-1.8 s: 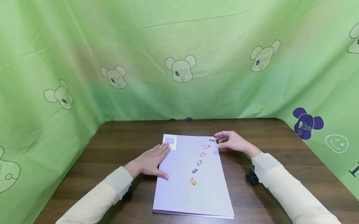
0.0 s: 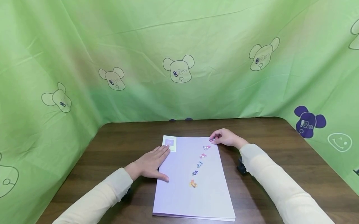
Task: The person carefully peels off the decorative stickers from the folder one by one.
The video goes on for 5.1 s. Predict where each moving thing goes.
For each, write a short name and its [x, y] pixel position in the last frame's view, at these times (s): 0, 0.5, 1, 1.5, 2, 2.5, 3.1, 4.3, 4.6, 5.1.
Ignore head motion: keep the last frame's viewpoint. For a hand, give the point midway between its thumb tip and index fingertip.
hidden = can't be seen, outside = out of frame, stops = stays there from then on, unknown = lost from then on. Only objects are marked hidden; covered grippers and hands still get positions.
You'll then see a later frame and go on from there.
small dark red sticker: [211, 141] [211, 141] [211, 141] [212, 139] [213, 138] [214, 137] [218, 136] [227, 134] [229, 134] [230, 134]
right hand: [220, 141] [220, 142] [221, 142] [221, 140] [222, 139] [224, 138] [227, 136] [236, 134] [238, 133] [239, 133]

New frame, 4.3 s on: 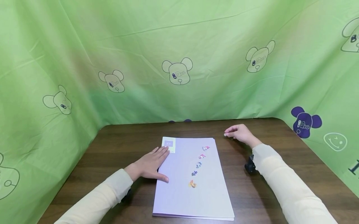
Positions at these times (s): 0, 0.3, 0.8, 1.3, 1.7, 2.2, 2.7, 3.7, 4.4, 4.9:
right hand: [235, 134] [236, 134] [237, 133] [238, 134] [238, 134] [238, 134] [238, 134] [237, 132] [225, 139] [217, 144]

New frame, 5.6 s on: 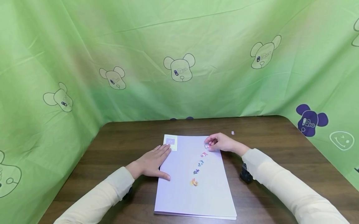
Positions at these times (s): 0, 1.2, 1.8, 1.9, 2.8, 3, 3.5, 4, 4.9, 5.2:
pink and white cartoon sticker: [208, 146] [208, 147] [208, 147] [208, 147] [208, 146] [208, 146] [209, 145] [213, 142] [229, 135] [235, 134]
right hand: [216, 147] [217, 148] [217, 148] [217, 148] [217, 147] [217, 146] [218, 145] [222, 141] [240, 134] [247, 132]

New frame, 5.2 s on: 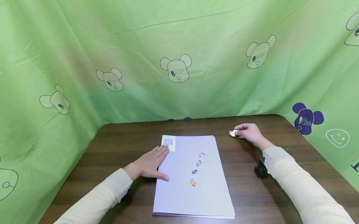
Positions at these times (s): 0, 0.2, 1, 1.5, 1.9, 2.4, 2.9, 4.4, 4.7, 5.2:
pink and white cartoon sticker: [233, 133] [235, 132] [238, 132] stops
right hand: [244, 131] [246, 130] [248, 131] [249, 132] [249, 132] [250, 132] [252, 130] [251, 130] [250, 129] [246, 128]

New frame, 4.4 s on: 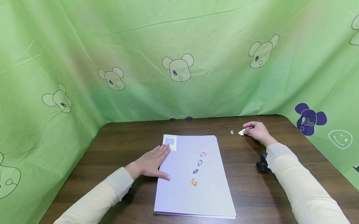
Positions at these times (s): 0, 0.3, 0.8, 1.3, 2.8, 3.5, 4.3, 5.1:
right hand: [253, 130] [252, 129] [248, 128] [239, 131] [214, 151] [212, 155] stops

